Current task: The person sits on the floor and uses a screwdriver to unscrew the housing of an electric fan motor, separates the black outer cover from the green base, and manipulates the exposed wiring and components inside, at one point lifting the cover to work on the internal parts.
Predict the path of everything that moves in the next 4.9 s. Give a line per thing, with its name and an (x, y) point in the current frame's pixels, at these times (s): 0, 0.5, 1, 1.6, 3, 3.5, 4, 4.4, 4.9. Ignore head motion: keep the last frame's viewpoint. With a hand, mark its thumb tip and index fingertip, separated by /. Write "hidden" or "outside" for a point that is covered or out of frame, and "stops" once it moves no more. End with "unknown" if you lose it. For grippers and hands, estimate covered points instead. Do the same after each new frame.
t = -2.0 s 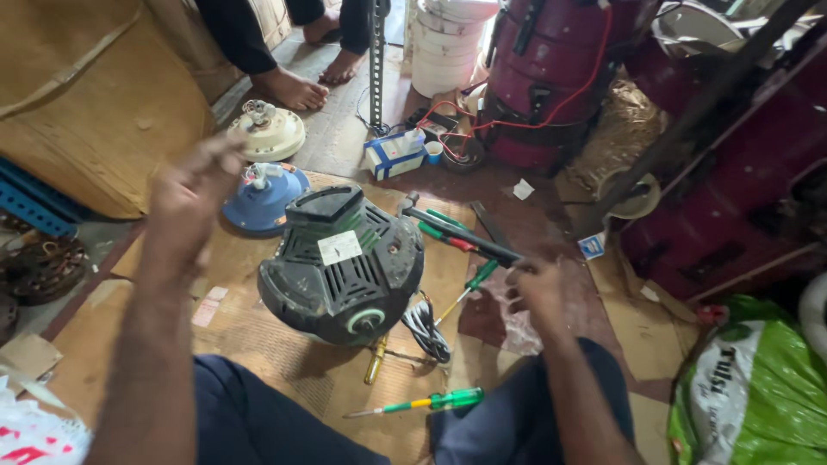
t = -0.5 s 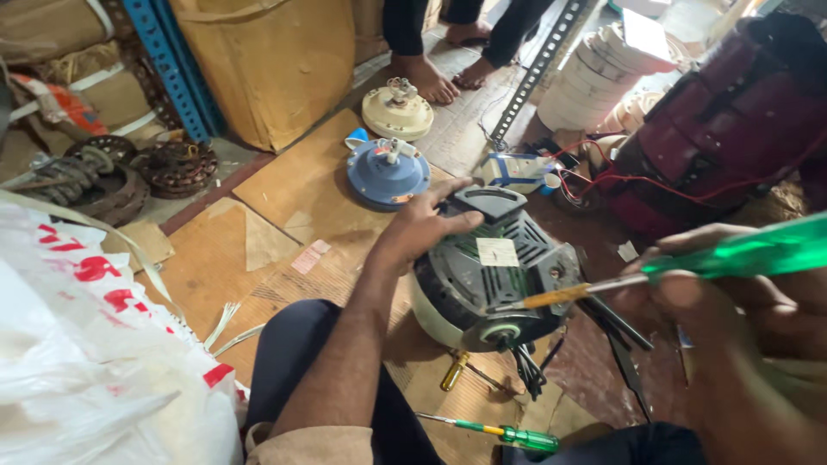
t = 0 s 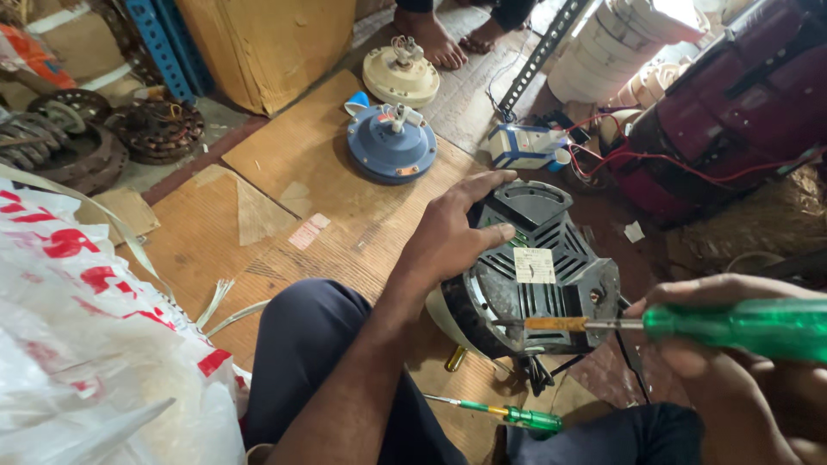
black and green motor housing: (523, 271) (535, 288) (541, 291) (540, 294) (572, 352) (569, 354) (573, 366) (580, 368) (565, 370)
large green-handled screwdriver with yellow sleeve: (659, 324) (640, 372) (596, 380) (592, 429) (795, 374) (723, 390) (741, 430) (705, 425) (680, 379)
left hand: (509, 235)/(510, 170) (514, 253)/(521, 185) (520, 253)/(527, 183) (522, 253)/(526, 186) (542, 318)/(532, 244) (531, 333)/(527, 252) (530, 345)/(531, 261) stops
right hand: (689, 317)/(675, 280) (709, 384)/(657, 346) (617, 376)/(646, 337) (609, 453)/(628, 440) (800, 380)/outside (770, 391)/outside (759, 423)/outside (737, 430)/(814, 437) (694, 417)/(774, 408)

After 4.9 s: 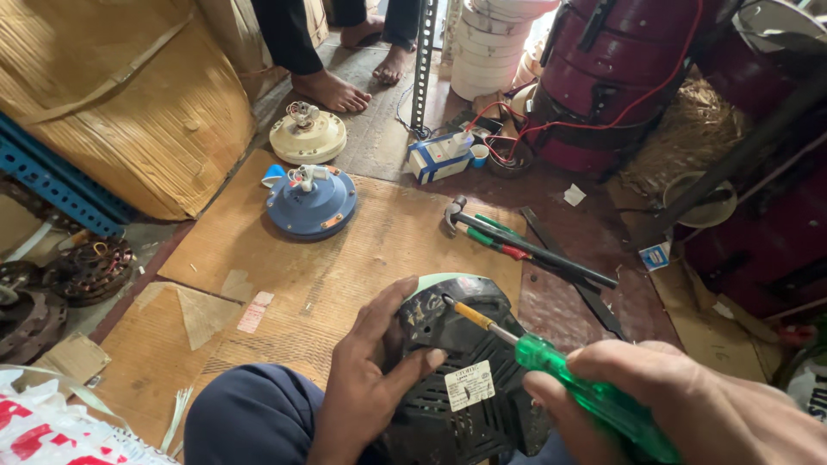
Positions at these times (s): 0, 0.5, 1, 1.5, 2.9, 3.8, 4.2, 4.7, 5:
black and green motor housing: (463, 375) (461, 377) (465, 376) (467, 377) (459, 358) stops
large green-handled screwdriver with yellow sleeve: (536, 353) (514, 346) (524, 343) (532, 333) (495, 269) (476, 261) (477, 249) (467, 267) (471, 262)
left hand: (436, 357)/(411, 284) (440, 355)/(410, 281) (440, 352)/(412, 280) (441, 353)/(414, 279) (425, 330)/(395, 266) (419, 321)/(388, 262) stops
right hand: (555, 385)/(602, 354) (557, 415)/(520, 352) (571, 391)/(533, 340) (558, 384)/(572, 339) (513, 313)/(523, 258) (498, 299)/(496, 239) (495, 303)/(466, 233) (513, 316)/(476, 262) (508, 320)/(461, 253)

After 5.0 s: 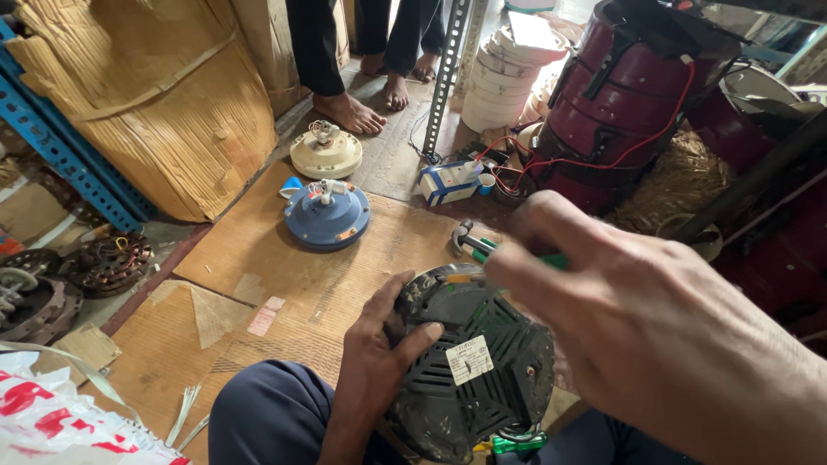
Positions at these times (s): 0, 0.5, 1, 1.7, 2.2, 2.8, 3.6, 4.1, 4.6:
black and green motor housing: (468, 362) (470, 364) (470, 359) (443, 343) (436, 359) (436, 359) (438, 359) (447, 361) (449, 362)
large green-handled screwdriver with yellow sleeve: (501, 271) (511, 288) (634, 311) (726, 407) (654, 438) (635, 419) (635, 383) (615, 355) (611, 344)
left hand: (434, 334)/(407, 277) (438, 335)/(413, 276) (437, 344)/(414, 284) (405, 315)/(383, 268) (397, 341)/(369, 290) (397, 341)/(370, 290) (397, 342)/(369, 292) (405, 339)/(377, 291) (407, 338)/(380, 292)
right hand: (531, 322)/(494, 264) (531, 331)/(513, 273) (679, 356)/(658, 312) (797, 448)/(746, 399) outside/(716, 450) (719, 438)/(695, 424) (629, 390)/(679, 372) (615, 373)/(650, 349) (623, 369)/(647, 337)

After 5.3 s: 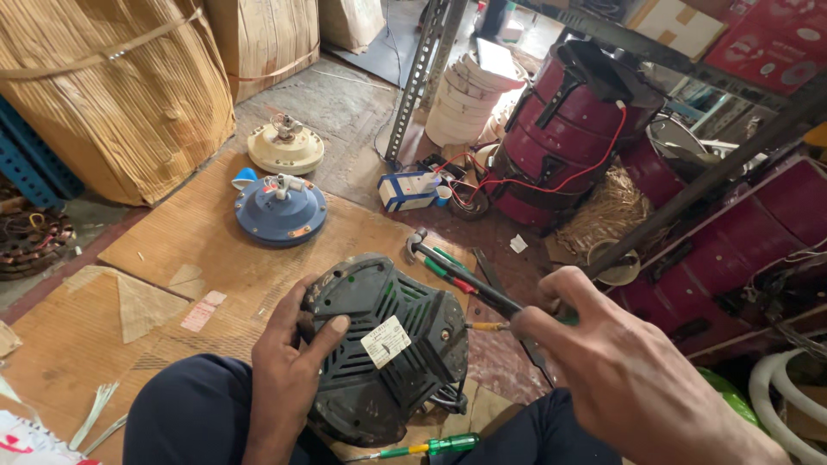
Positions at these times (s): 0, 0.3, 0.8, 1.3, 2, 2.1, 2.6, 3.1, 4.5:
left hand: (344, 324)/(320, 279) (344, 322)/(319, 278) (344, 321)/(319, 278) (345, 318)/(319, 276) (346, 318)/(320, 274) (347, 318)/(321, 276) (347, 318)/(322, 275) (348, 317)/(322, 275) (337, 368)/(282, 334)
right hand: (544, 351)/(527, 314) (542, 351)/(530, 320) (545, 337)/(552, 312) (553, 344)/(552, 307) (547, 347)/(555, 317) (542, 341)/(549, 317) (548, 341)/(536, 310) stops

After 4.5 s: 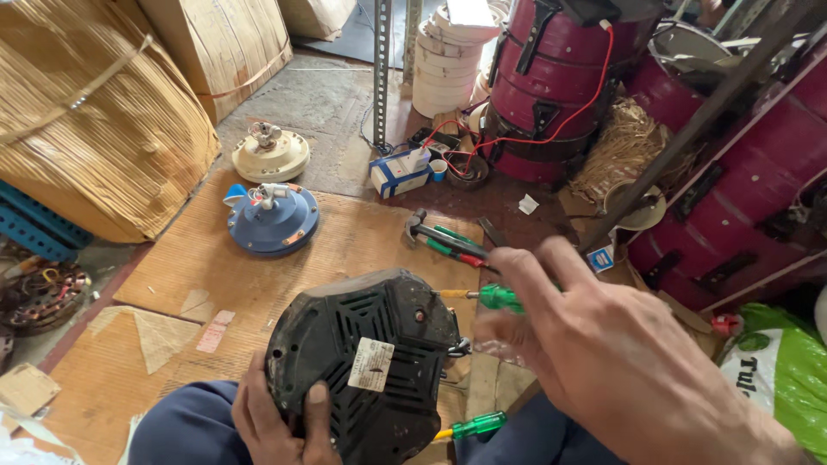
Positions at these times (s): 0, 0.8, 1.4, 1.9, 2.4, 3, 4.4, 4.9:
black and green motor housing: (363, 366) (348, 367) (361, 362) (366, 372) (372, 379) (376, 372) (370, 370) (325, 324)
large green-handled screwdriver with yellow sleeve: (495, 297) (597, 251) (439, 273) (436, 256) (556, 299) (507, 310) (486, 274) (576, 307)
left hand: (321, 383)/(257, 358) (301, 391)/(236, 371) (298, 390)/(249, 325) (392, 329)/(378, 270) (409, 340)/(391, 277) (410, 337)/(395, 268) (405, 330)/(384, 263) (329, 262)/(308, 232)
right hand: (507, 339)/(515, 292) (628, 277)/(641, 244) (445, 301)/(450, 289) (447, 283)/(453, 263) (586, 316)/(619, 288) (522, 325)/(547, 299) (519, 304)/(487, 267) (608, 300)/(631, 267)

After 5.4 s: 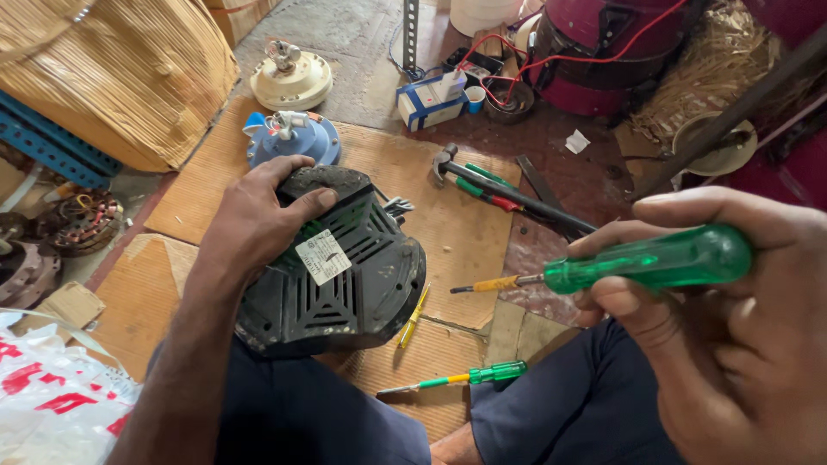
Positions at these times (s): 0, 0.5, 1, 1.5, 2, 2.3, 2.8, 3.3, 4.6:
black and green motor housing: (329, 262) (344, 279) (357, 285) (356, 287) (353, 289) (352, 288) (353, 288) (354, 285) (351, 273)
large green-handled screwdriver with yellow sleeve: (569, 275) (569, 323) (582, 386) (549, 383) (491, 371) (472, 359) (445, 346) (473, 348) (488, 290)
left hand: (334, 196)/(311, 161) (358, 221)/(338, 173) (373, 230)/(353, 181) (374, 229)/(353, 180) (371, 229)/(348, 179) (369, 228)/(344, 177) (371, 225)/(344, 179) (370, 224)/(340, 178) (359, 209)/(331, 171)
right hand: (626, 282)/(676, 215) (617, 330)/(647, 266) (689, 376)/(601, 367) (629, 403)/(587, 365) (505, 412)/(538, 368) (481, 375)/(507, 337) (552, 347)/(518, 362) (607, 348)/(545, 355) (510, 298)/(527, 269)

